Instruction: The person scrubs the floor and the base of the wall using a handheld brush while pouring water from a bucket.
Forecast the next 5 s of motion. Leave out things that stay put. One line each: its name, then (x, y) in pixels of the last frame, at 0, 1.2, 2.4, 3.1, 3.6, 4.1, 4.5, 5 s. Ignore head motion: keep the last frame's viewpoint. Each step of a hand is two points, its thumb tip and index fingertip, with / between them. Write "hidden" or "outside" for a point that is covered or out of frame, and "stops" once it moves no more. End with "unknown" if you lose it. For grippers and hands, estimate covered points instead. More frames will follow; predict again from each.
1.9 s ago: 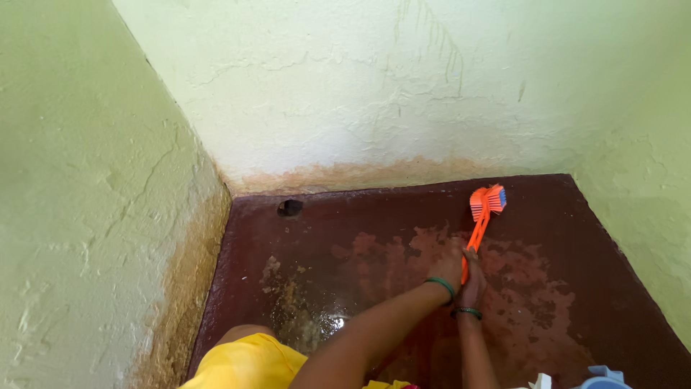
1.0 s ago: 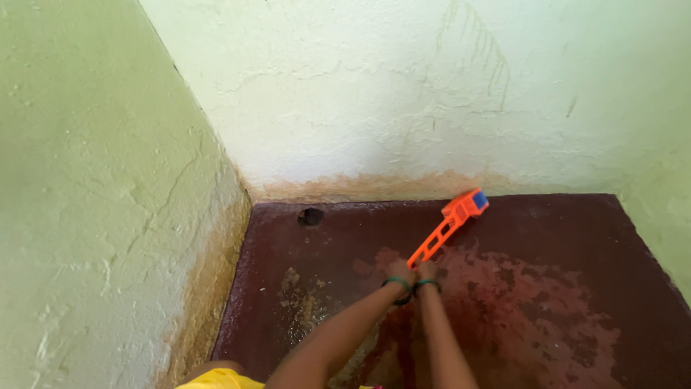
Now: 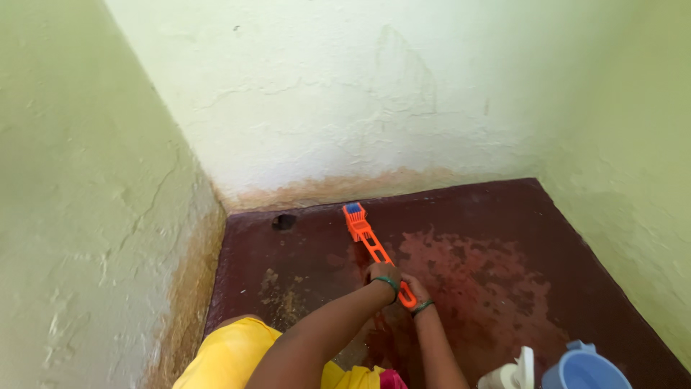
orange scrub brush: (373, 244) (511, 247) (389, 245) (555, 262) (495, 219) (418, 228) (355, 260) (460, 232)
left hand: (391, 292)/(385, 282) (478, 287)/(490, 263) (421, 306)/(416, 296) (485, 277)/(508, 269) (467, 264)/(476, 244) (455, 293)/(471, 262) (409, 315)/(427, 288) (455, 294)/(478, 269)
right hand: (402, 268)/(391, 266) (494, 265)/(480, 262) (419, 276)/(410, 278) (506, 263)/(504, 264) (477, 242)/(470, 244) (460, 265)/(464, 258) (410, 274)/(407, 272) (468, 263)/(466, 264)

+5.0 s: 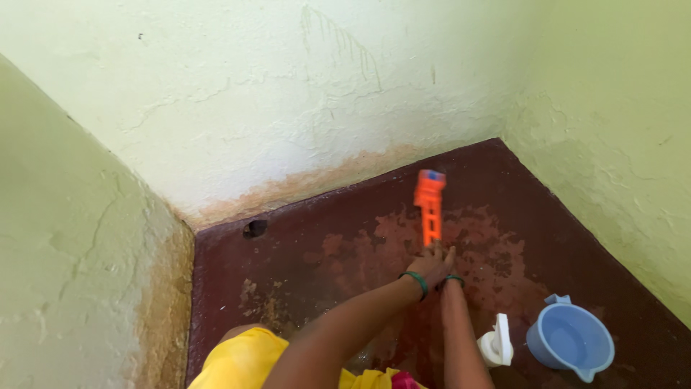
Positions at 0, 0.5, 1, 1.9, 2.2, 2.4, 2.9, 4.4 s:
orange scrub brush: (431, 213) (543, 249) (476, 184) (334, 244) (358, 237) (402, 219) (524, 239) (436, 220)
left hand: (432, 275)/(452, 247) (469, 256)/(492, 247) (463, 234)/(468, 218) (375, 301)/(368, 282) (393, 280)/(386, 262) (420, 277)/(418, 256) (469, 274)/(479, 254) (436, 263)/(441, 243)
right hand: (443, 242)/(441, 243) (487, 244)/(483, 246) (471, 212)/(458, 211) (368, 260)/(351, 267) (384, 259)/(376, 264) (409, 251)/(403, 258) (484, 251)/(480, 253) (444, 236)/(439, 245)

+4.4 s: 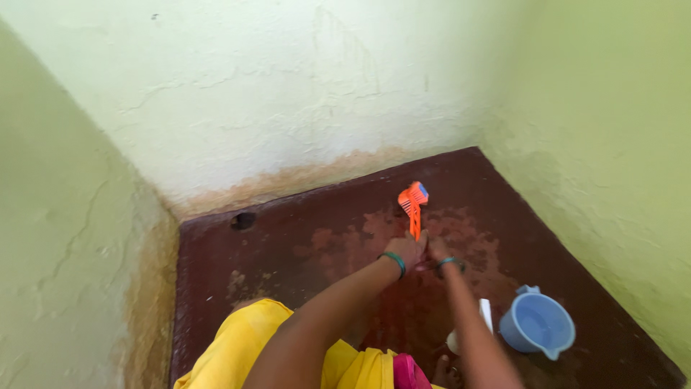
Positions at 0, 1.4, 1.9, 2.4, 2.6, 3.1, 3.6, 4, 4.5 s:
orange scrub brush: (415, 216) (453, 200) (456, 200) (452, 198) (451, 200) (450, 213) (432, 207) (404, 207) (436, 184)
blue plastic mug: (537, 323) (574, 383) (565, 310) (582, 358) stops
left hand: (414, 257)/(419, 238) (443, 214)/(453, 201) (443, 214)/(452, 200) (434, 216)/(438, 200) (432, 213)/(435, 202) (434, 260)/(436, 264) (405, 232)/(410, 239) (404, 227)/(407, 234) (442, 208)/(437, 206)
right hand: (422, 231)/(417, 240) (562, 373)/(568, 361) (559, 316)/(564, 307) (543, 288)/(554, 290) (483, 221)/(488, 240) (441, 229)/(432, 228) (425, 230)/(420, 235) (406, 231)/(404, 238) (440, 210)/(433, 210)

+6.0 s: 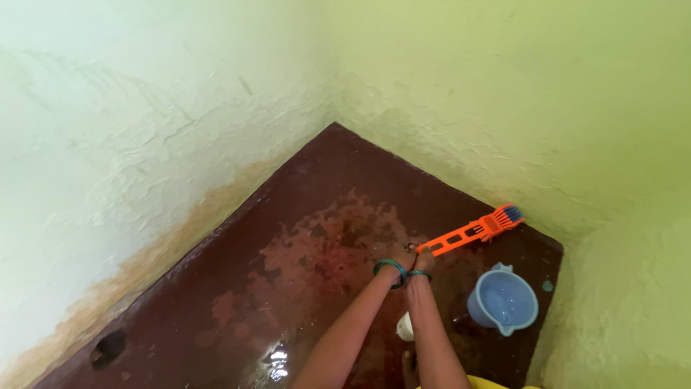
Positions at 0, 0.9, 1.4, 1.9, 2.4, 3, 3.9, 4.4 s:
orange scrub brush: (468, 233) (381, 228) (430, 243) (353, 196) (309, 215) (402, 253) (228, 298) (342, 231)
left hand: (412, 250)/(415, 245) (352, 278)/(355, 268) (370, 259)/(377, 251) (334, 243)/(331, 230) (329, 265)/(322, 254) (343, 280)/(348, 268) (318, 315)/(302, 309) (330, 284)/(322, 263)
right hand: (423, 243)/(414, 241) (360, 263)/(353, 267) (382, 251)/(374, 250) (339, 226)/(329, 233) (322, 249)/(318, 258) (360, 267)/(350, 269) (281, 311)/(285, 319) (338, 246)/(330, 254)

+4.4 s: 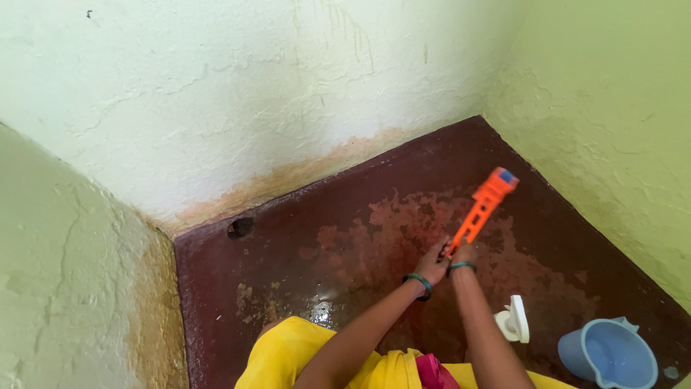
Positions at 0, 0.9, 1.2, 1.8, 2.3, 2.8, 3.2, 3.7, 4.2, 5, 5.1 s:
orange scrub brush: (477, 216) (395, 211) (399, 219) (435, 169) (433, 165) (422, 241) (433, 233) (447, 172) (461, 193) (466, 223) (466, 210)
left hand: (449, 258)/(446, 237) (413, 209)/(405, 209) (439, 231)/(436, 220) (459, 228)/(456, 221) (458, 217)/(445, 215) (451, 249)/(428, 249) (476, 258)/(486, 247) (456, 227)/(476, 199) (477, 244)/(490, 212) (503, 270)/(514, 229) (495, 268)/(506, 228)
right hand: (466, 228)/(454, 233) (408, 222)/(408, 212) (408, 229)/(404, 214) (436, 201)/(429, 185) (434, 195)/(428, 177) (424, 243)/(420, 235) (437, 246)/(433, 233) (451, 219)/(449, 204) (464, 233)/(465, 218) (480, 252)/(480, 239) (477, 247)/(475, 233)

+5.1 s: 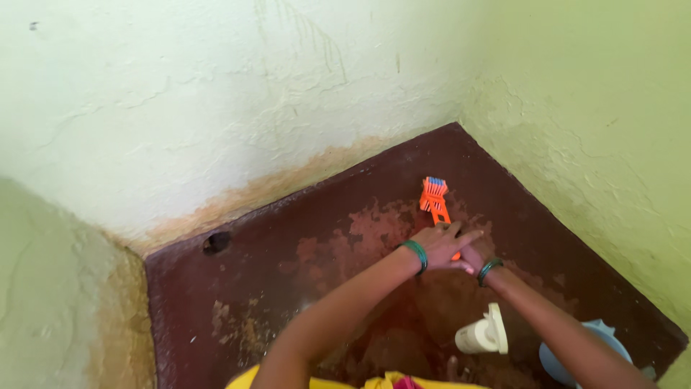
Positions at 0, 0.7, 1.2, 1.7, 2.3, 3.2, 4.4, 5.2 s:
orange scrub brush: (441, 215) (463, 179) (438, 223) (436, 228) (468, 172) (469, 242) (498, 246) (312, 244)
left hand: (469, 273)/(479, 232) (450, 221)/(467, 204) (411, 245)/(437, 222) (415, 260)/(438, 233) (455, 217)/(475, 193) (423, 242)/(440, 230) (441, 243)/(448, 235) (332, 276)/(327, 255)
right hand: (453, 253)/(451, 238) (451, 219)/(456, 202) (418, 240)/(418, 231) (421, 257)/(418, 244) (459, 208)/(459, 189) (429, 244)/(432, 239) (439, 245)/(444, 240) (326, 275)/(319, 265)

